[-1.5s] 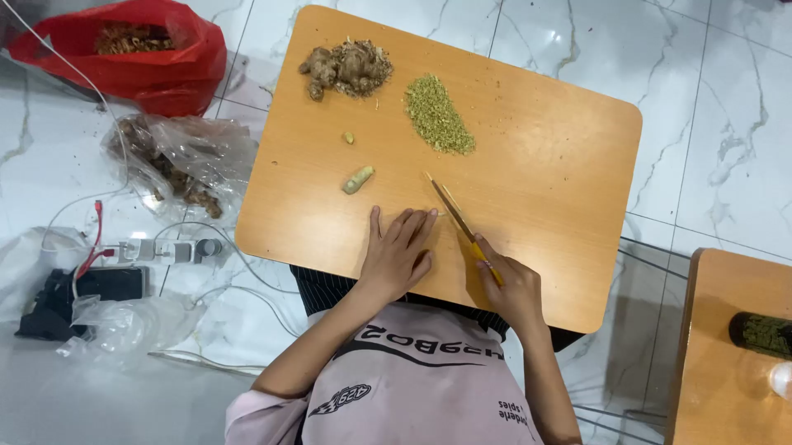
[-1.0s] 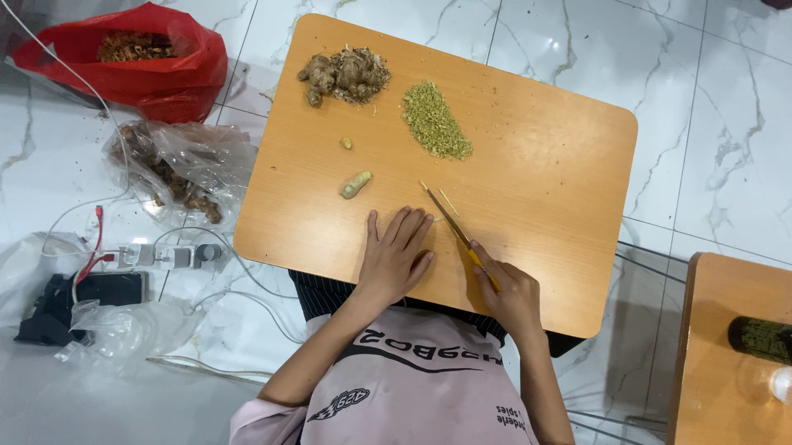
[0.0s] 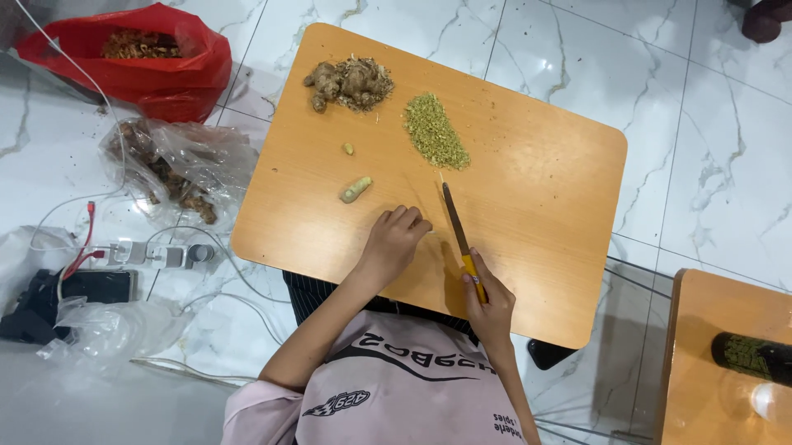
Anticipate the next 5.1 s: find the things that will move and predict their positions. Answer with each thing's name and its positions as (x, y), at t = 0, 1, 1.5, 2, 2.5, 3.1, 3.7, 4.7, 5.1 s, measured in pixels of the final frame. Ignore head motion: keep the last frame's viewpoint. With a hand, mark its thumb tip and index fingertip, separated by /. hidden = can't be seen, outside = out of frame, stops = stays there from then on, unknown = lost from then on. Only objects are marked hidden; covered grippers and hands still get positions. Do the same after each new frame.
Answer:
yellow-handled knife: (463, 244) (457, 243) (446, 249) (438, 254) (438, 255) (440, 261) (439, 258) (444, 252) (444, 250)
left hand: (418, 232)/(427, 229) (425, 236)/(415, 242) (406, 251)/(418, 240) (404, 255)/(415, 239) (405, 254)/(417, 239) (406, 250)/(419, 235) (407, 251)/(422, 232) (413, 245)/(431, 219) (413, 252)/(426, 221)
right hand: (468, 275)/(473, 250) (463, 273)/(468, 249) (459, 276)/(459, 253) (454, 281)/(450, 258) (453, 283)/(449, 259) (454, 293)/(451, 269) (452, 289)/(445, 264) (455, 285)/(450, 260) (456, 291)/(457, 260)

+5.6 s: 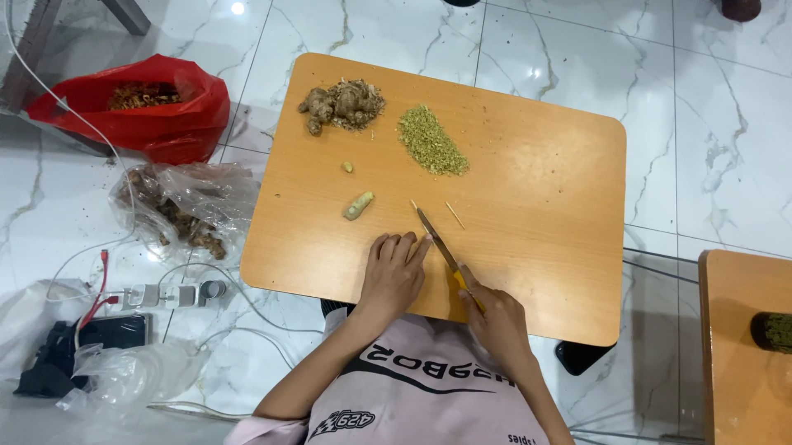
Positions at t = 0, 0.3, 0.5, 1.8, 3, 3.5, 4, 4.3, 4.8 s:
yellow-handled knife: (449, 258) (445, 253) (443, 251) (494, 281) (639, 324) (614, 305) (594, 289) (584, 281) (511, 239)
left hand: (418, 265)/(425, 235) (419, 262)/(430, 238) (418, 263)/(430, 238) (413, 264)/(419, 240) (412, 231)/(414, 227) (415, 234)/(418, 226) (411, 239)/(417, 230) (411, 235)/(417, 227) (418, 232)/(421, 217)
right hand: (465, 296)/(462, 267) (460, 286)/(454, 258) (455, 283)/(449, 261) (507, 320)/(508, 288) (581, 371)/(585, 373) unknown

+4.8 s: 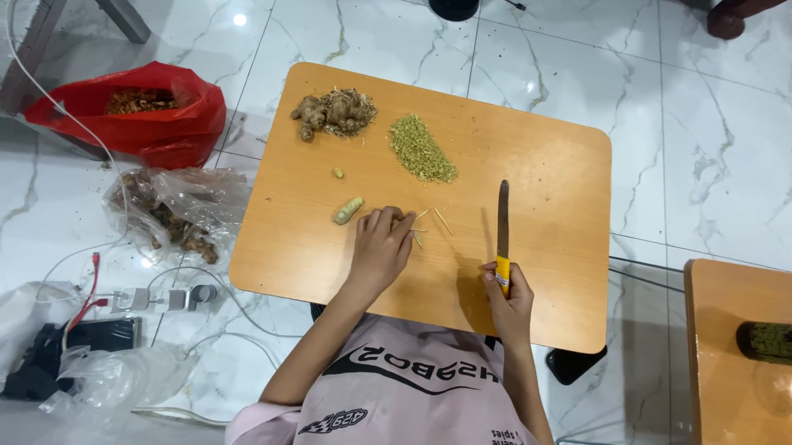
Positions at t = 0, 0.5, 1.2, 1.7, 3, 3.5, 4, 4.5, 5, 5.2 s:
yellow-handled knife: (502, 241) (480, 221) (453, 224) (444, 225) (434, 232) (441, 232) (477, 223) (476, 222) (446, 236) (443, 239)
bunch of thin ginger strips: (417, 234) (420, 233) (429, 240) (434, 238) (430, 245) (428, 251) stops
left hand: (412, 233)/(415, 219) (410, 244)/(426, 226) (415, 242)/(429, 238) (415, 246)/(433, 240) (414, 240)/(421, 246) (416, 239)/(421, 245) stops
right hand: (487, 274)/(484, 268) (469, 253)/(465, 250) (447, 252)/(446, 248) (446, 254)/(445, 253) (444, 261)/(441, 257) (444, 259)/(441, 255) (464, 251)/(460, 250) (464, 251)/(463, 247) (438, 260)/(439, 255) (433, 261)/(437, 259)

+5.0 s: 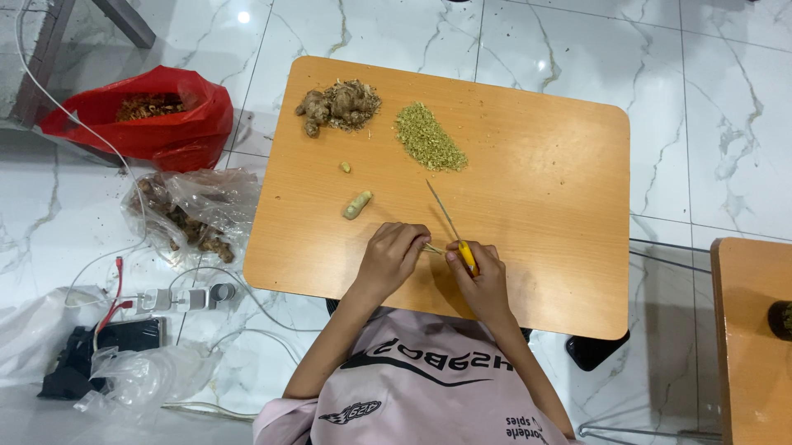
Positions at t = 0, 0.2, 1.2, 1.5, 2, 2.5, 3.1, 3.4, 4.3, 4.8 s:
yellow-handled knife: (454, 230) (451, 234) (440, 237) (439, 238) (460, 231) (460, 230) (460, 230) (465, 223) (453, 235) (499, 216)
bunch of thin ginger strips: (434, 248) (434, 250) (437, 253) (435, 252) (433, 249) (440, 254) (438, 254) (434, 257) (427, 258) (422, 259)
left hand: (428, 235)/(428, 235) (428, 237)/(429, 235) (433, 246)/(432, 244) (437, 251)/(435, 249) (425, 240)/(428, 236) (434, 255)/(431, 253) (432, 258)/(430, 255) (436, 258)/(433, 245) (428, 255)/(430, 251) (419, 225)/(414, 226)
right hand: (447, 254)/(449, 250) (443, 256)/(447, 253) (440, 263)/(444, 259) (441, 264)/(443, 261) (448, 255)/(451, 253) (447, 255)/(453, 254) (446, 255)/(452, 254) (440, 261)/(443, 257) (431, 264)/(428, 249) (491, 252)/(493, 236)

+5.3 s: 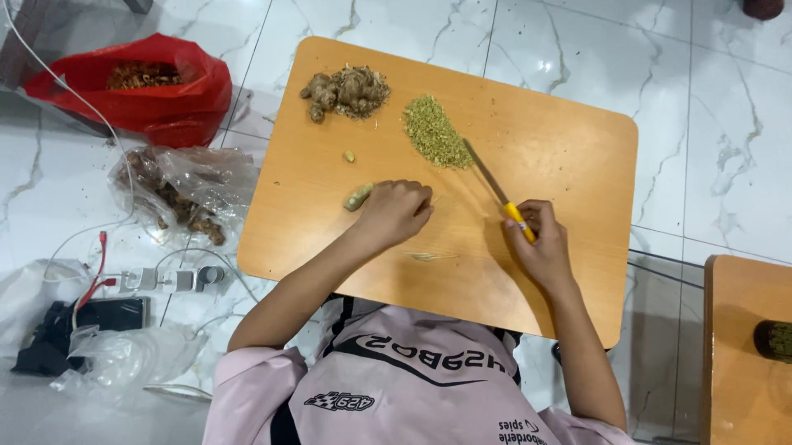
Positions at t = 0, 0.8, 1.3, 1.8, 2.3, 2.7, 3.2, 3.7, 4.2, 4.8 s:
yellow-handled knife: (500, 194) (476, 214) (472, 216) (471, 216) (470, 216) (465, 216) (461, 196) (457, 207) stops
left hand: (424, 209)/(420, 208) (416, 199)/(420, 192) (419, 201)/(425, 194) (417, 200)/(425, 179) (417, 199)/(425, 178) (416, 201)/(424, 177) (412, 202)/(421, 162) (416, 202)/(428, 174) (416, 202)/(421, 187) (416, 201)/(421, 187)
right hand: (507, 221)/(520, 208) (492, 232)/(491, 221) (490, 233)/(486, 220) (488, 232)/(484, 221) (486, 230)/(483, 221) (476, 228)/(478, 229) (474, 214)/(475, 207) (471, 223)/(468, 209) stops

